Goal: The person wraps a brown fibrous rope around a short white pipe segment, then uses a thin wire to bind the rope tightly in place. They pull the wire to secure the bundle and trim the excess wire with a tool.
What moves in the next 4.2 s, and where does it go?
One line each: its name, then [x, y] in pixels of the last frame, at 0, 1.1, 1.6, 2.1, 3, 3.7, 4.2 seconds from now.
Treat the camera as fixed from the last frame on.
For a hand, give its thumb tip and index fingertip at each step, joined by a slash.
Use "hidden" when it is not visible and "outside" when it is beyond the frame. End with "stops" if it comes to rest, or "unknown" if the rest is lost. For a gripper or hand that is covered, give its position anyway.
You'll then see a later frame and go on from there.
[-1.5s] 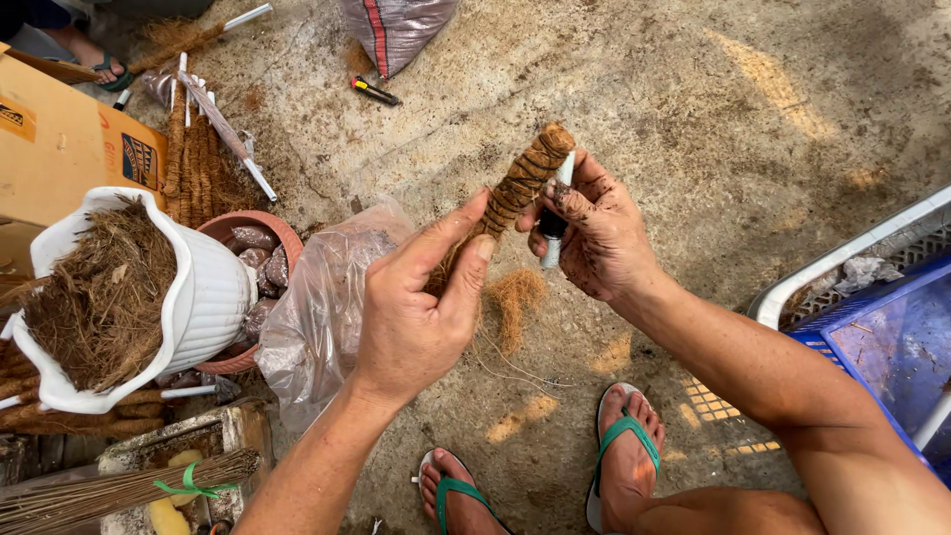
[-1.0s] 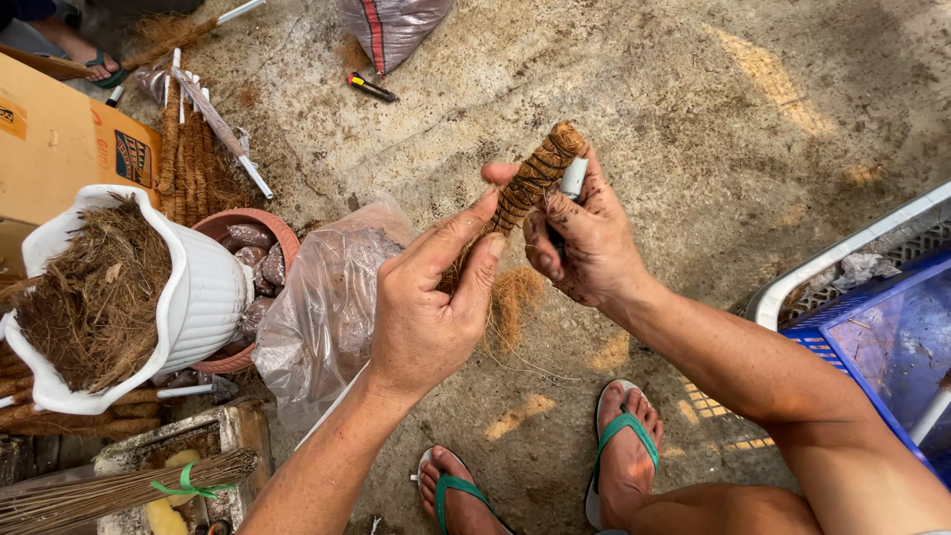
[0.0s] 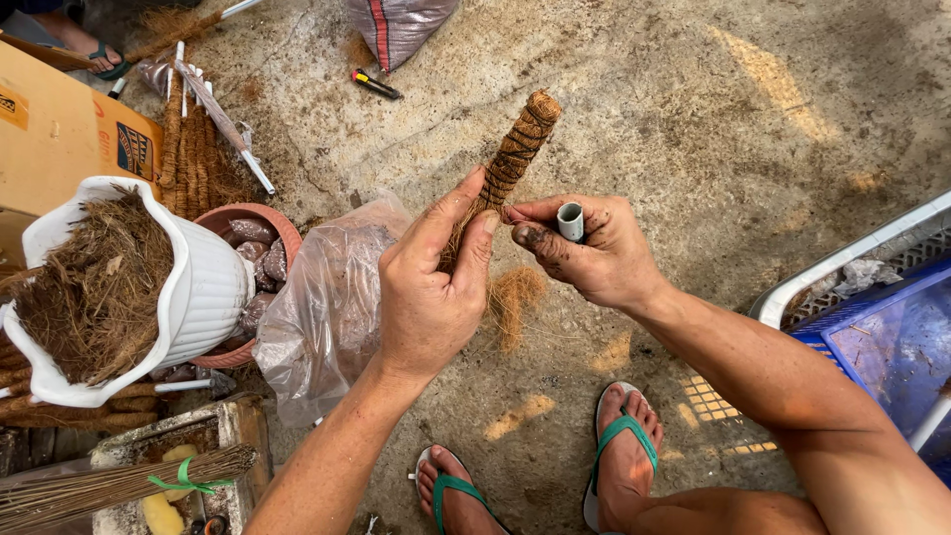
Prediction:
white pipe wrapped in brown coir fiber: [484, 205] [474, 213] [480, 230] [487, 233] [541, 330] [521, 266] [508, 229]
small pipe spool of black thread: [571, 227] [558, 243] [537, 277] [526, 287] [562, 263] [561, 230] [565, 239]
left hand: [489, 224]/[479, 176] [486, 224]/[473, 181] [495, 237]/[476, 223] [491, 247]/[486, 246] [534, 343]/[534, 341] [510, 285]/[500, 282] [503, 243]/[486, 247]
right hand: [526, 235]/[513, 221] [530, 243]/[511, 211] [547, 252]/[526, 224] [542, 261]/[518, 236] [548, 315]/[541, 308] [565, 250]/[543, 247] [560, 230]/[542, 224]

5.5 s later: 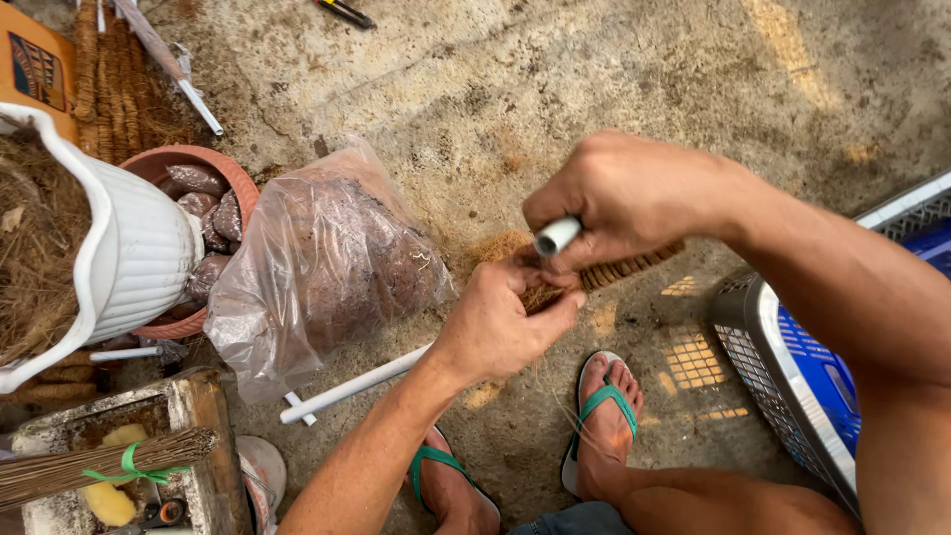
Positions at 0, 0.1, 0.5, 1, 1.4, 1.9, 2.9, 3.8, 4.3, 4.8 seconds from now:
white pipe wrapped in brown coir fiber: [565, 285] [566, 289] [502, 213] [497, 197] [496, 198] [492, 205] [502, 213] [527, 232] [514, 221] [526, 287]
small pipe spool of black thread: [566, 232] [558, 212] [579, 199] [609, 217] [596, 237] [588, 263] [612, 258] [614, 292] [598, 288] [574, 315]
left hand: [576, 301]/[569, 294] [576, 311]/[573, 297] [495, 230]/[486, 225] [484, 206]/[474, 209] [486, 210]/[474, 211] [482, 213]/[470, 209] [493, 227]/[472, 218] [516, 244]/[494, 243] [511, 237]/[493, 234] [566, 305]/[555, 297]
right hand: [551, 263]/[568, 245] [545, 256]/[568, 243] [562, 168]/[552, 190] [578, 221]/[576, 225] [551, 224]/[554, 199] [550, 238]/[545, 217] [561, 239]/[560, 214] [560, 255]/[556, 228] [556, 275]/[547, 236] [573, 323]/[586, 301]

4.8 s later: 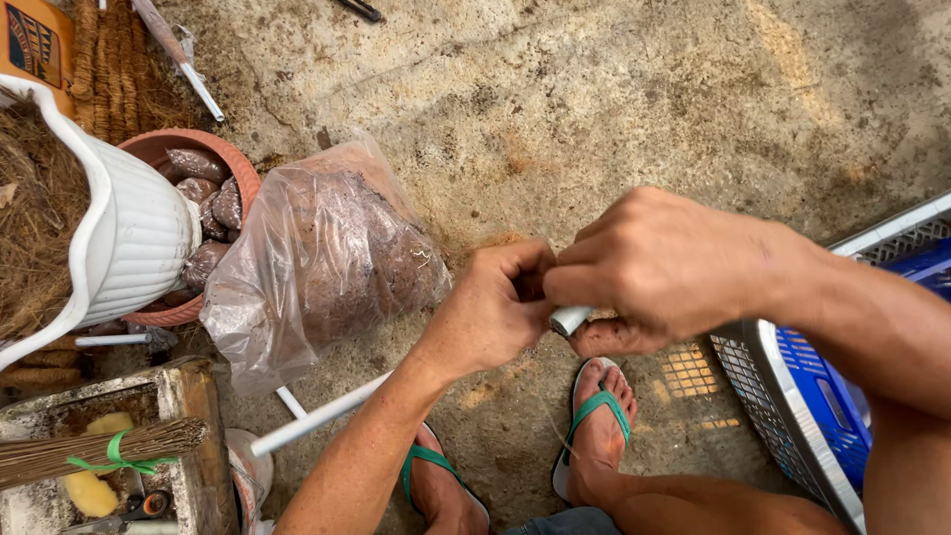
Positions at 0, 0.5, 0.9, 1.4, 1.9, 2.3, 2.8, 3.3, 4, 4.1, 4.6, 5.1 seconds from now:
white pipe wrapped in brown coir fiber: [528, 285] [545, 260] [493, 220] [520, 281] [563, 282] [580, 289] [534, 235] [501, 226] [511, 248] [511, 249] [503, 237] [467, 212]
small pipe spool of black thread: [576, 314] [558, 185] [600, 241] [567, 314] [564, 194] [527, 196] [587, 211] [573, 220] [552, 223] [549, 227] [526, 224] [542, 258]
left hand: [566, 304]/[556, 296] [533, 281]/[526, 274] [486, 232]/[473, 225] [561, 287]/[557, 278] [552, 298]/[540, 285] [568, 300]/[582, 260] [534, 246]/[503, 176] [522, 229]/[469, 169] [535, 252]/[534, 207] [537, 250]/[535, 208] [519, 245]/[521, 209] [488, 217]/[416, 174]
right hand: [576, 321]/[589, 299] [538, 211]/[535, 217] [587, 254]/[585, 264] [559, 335]/[575, 296] [559, 215]/[559, 224] [495, 182]/[498, 201] [586, 161]/[569, 176] [603, 218]/[574, 186] [555, 219]/[550, 173] [551, 226]/[544, 180] [534, 279]/[533, 185] [580, 285]/[554, 197]

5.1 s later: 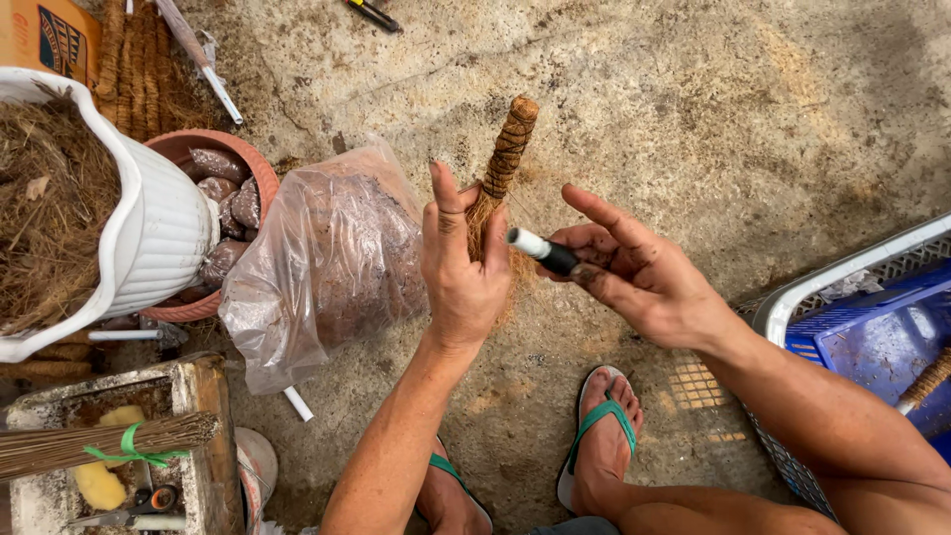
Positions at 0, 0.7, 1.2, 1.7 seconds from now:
white pipe wrapped in brown coir fiber: [484, 208] [481, 200] [501, 212] [525, 214]
small pipe spool of black thread: [556, 257] [744, 284] [648, 231] [628, 270]
left hand: [504, 215]/[437, 169] [478, 207]/[473, 190] [496, 223]/[495, 187] [523, 223]/[522, 188]
right hand: [592, 285]/[570, 197] [679, 259]/[691, 280] [605, 220]/[596, 180] [587, 245]/[618, 269]

